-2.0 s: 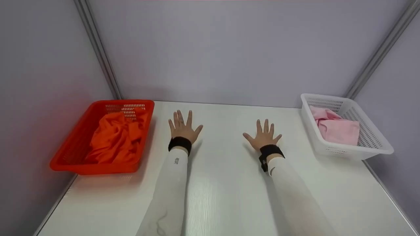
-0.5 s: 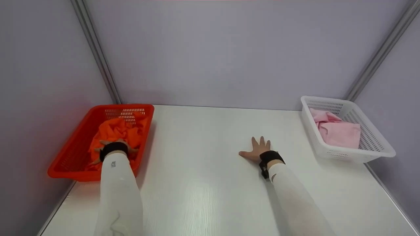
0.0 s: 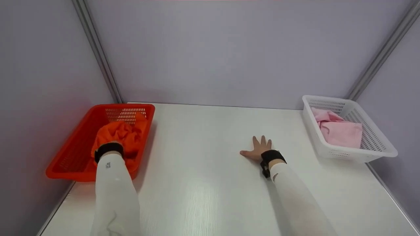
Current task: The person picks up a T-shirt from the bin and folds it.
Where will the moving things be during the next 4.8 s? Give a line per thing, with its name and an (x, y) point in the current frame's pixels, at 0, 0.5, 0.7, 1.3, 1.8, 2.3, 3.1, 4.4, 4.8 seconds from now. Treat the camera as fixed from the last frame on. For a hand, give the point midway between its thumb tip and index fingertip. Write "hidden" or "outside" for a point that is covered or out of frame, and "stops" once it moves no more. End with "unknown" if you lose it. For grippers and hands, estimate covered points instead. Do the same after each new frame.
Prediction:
orange T-shirt: hidden (121, 135) (119, 125) (178, 94) (225, 129) (230, 140) (226, 137) (229, 140) (228, 141)
right hand: (247, 144) (247, 144) (247, 145) (247, 144) (247, 131) unknown

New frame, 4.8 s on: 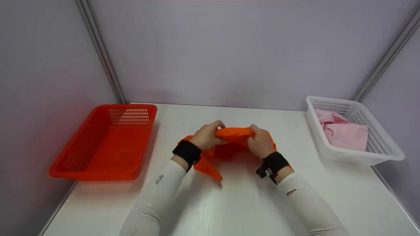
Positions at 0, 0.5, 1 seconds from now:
orange T-shirt: (230, 143) (233, 133) (247, 127)
left hand: (222, 134) (198, 107) unknown
right hand: (248, 134) (243, 122) (261, 86)

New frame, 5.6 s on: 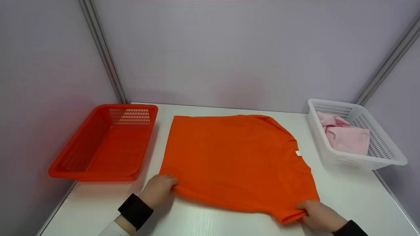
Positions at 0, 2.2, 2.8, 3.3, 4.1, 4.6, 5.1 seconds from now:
orange T-shirt: (235, 164) (232, 155) (232, 155) (235, 162) (231, 162) (232, 164) (230, 168)
left hand: (172, 189) (161, 165) (160, 168) (164, 166) (210, 167) stops

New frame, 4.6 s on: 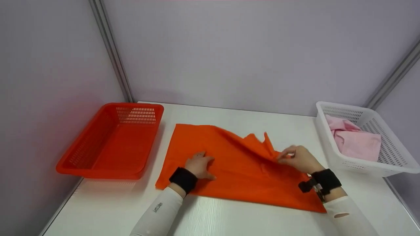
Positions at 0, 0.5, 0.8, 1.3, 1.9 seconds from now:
orange T-shirt: (236, 167) (234, 170) (234, 170) (240, 174) hidden
left hand: (214, 168) (214, 168) (200, 146) (175, 133) unknown
right hand: (276, 159) (269, 154) (270, 157) (266, 194) unknown

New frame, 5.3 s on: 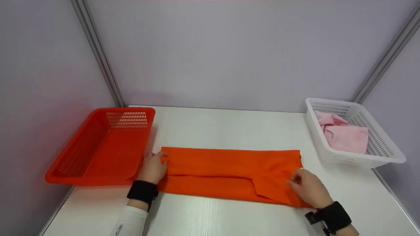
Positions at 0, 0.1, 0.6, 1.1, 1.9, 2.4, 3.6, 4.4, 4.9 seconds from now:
orange T-shirt: (234, 176) (234, 176) (235, 176) (236, 176) (235, 159) (238, 164) (238, 165) (238, 164) (239, 171)
left hand: (168, 160) (173, 161) (178, 167) (177, 167) (217, 177) (244, 194) (239, 223) (240, 220) (231, 218)
right hand: (286, 185) (276, 192) (274, 201) (258, 195) (257, 148) (251, 140) (245, 210) (241, 217) (260, 219)

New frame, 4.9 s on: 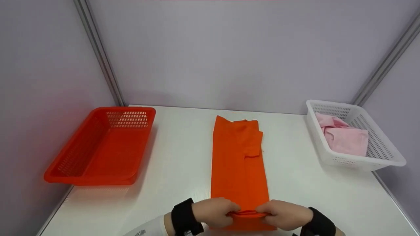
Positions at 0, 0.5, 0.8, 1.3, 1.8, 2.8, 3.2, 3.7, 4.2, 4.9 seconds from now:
orange T-shirt: (239, 172) (241, 163) (239, 161) (239, 161) (238, 160) (237, 157) (238, 151) (238, 151) (240, 165) (241, 173)
left hand: (230, 219) (230, 154) (223, 152) (217, 151) unknown
right hand: (259, 220) (253, 164) (248, 153) (251, 157) (254, 153) (243, 170) (237, 175) (251, 177) (264, 183) (255, 161)

